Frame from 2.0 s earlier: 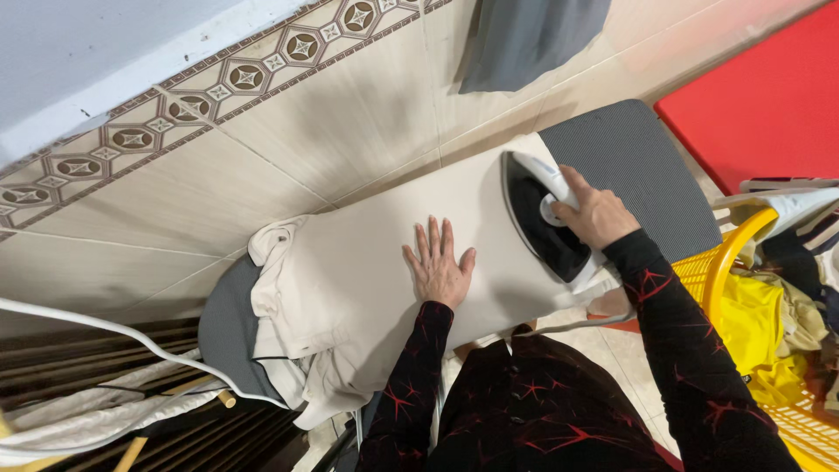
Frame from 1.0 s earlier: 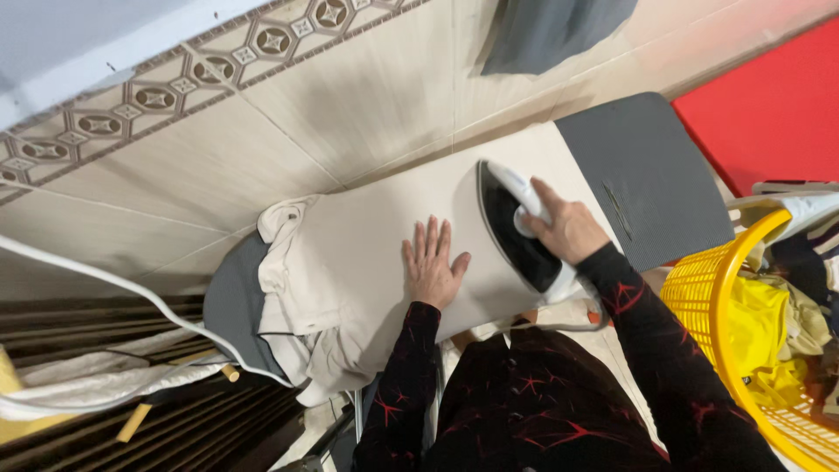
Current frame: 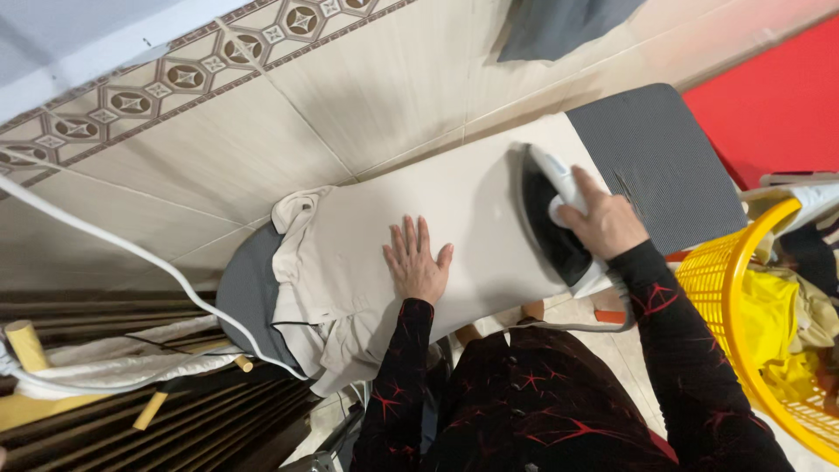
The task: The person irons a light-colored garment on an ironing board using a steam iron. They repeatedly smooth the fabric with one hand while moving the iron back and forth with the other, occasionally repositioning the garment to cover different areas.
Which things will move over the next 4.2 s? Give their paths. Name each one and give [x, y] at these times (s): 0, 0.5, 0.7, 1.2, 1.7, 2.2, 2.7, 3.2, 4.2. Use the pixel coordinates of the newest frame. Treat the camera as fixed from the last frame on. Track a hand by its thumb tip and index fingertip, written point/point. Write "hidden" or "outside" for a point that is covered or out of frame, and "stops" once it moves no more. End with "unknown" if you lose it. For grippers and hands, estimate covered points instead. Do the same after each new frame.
black and white steam iron: [556, 216] [543, 215] [562, 221] [590, 218] [586, 218] [522, 251] [534, 233] [573, 208] [570, 230]
left hand: [450, 248]/[419, 218] [448, 248]/[418, 219] [448, 247]/[418, 217] [449, 247]/[419, 218] [446, 248]/[418, 217] [406, 255]/[379, 224] stops
right hand: [562, 211]/[579, 167] [549, 207]/[568, 167] [570, 207]/[588, 167] [600, 209]/[620, 168] [596, 208]/[618, 168] [528, 244]/[531, 198] [541, 223]/[553, 180] [581, 194]/[608, 157] [579, 218]/[602, 177]

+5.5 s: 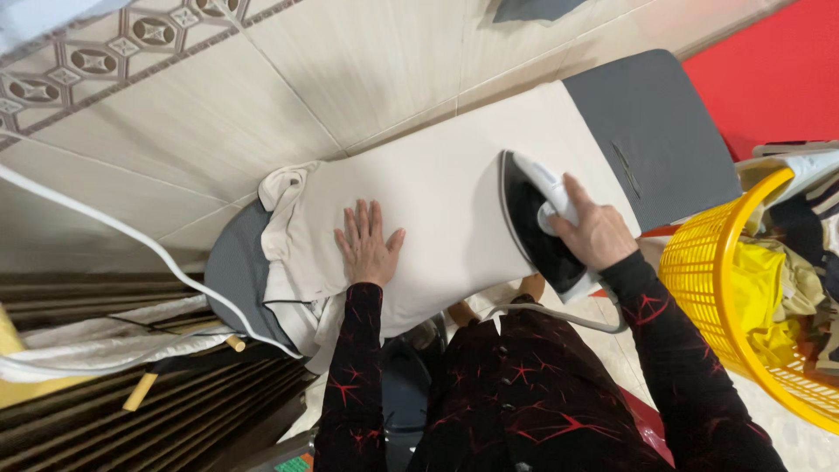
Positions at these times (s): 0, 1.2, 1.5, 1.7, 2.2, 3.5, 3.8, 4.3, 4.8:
black and white steam iron: [543, 223] [574, 201] [579, 199] [581, 194] [582, 197] [526, 201] [515, 200] [494, 214] [476, 218]
right hand: [553, 217]/[569, 170] [581, 189]/[606, 153] [586, 189]/[605, 153] [590, 181]/[618, 144] [588, 190]/[601, 154] [528, 192]/[543, 153] [516, 192]/[529, 158] [497, 214]/[498, 170] [475, 217]/[480, 168]

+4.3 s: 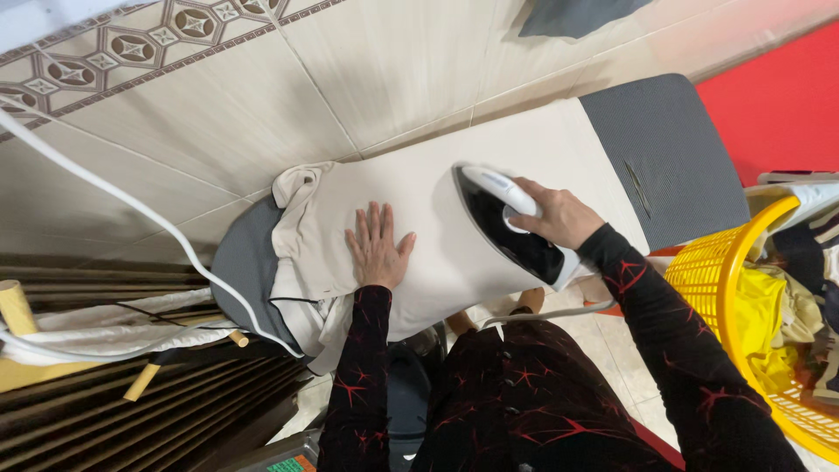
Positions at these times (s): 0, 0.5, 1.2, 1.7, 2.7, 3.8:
black and white steam iron: [510, 222] [492, 225] [460, 237] [433, 246] [485, 221] [578, 197]
left hand: [413, 236]/[386, 206] [412, 236]/[385, 206] [391, 268]/[345, 232] [393, 288]/[331, 238] [398, 290]/[334, 239] [500, 221]/[470, 190]
right hand: [514, 221]/[515, 179] [492, 223]/[498, 176] [461, 237]/[453, 192] [434, 247]/[424, 199] [485, 215]/[490, 175] [580, 190]/[595, 150]

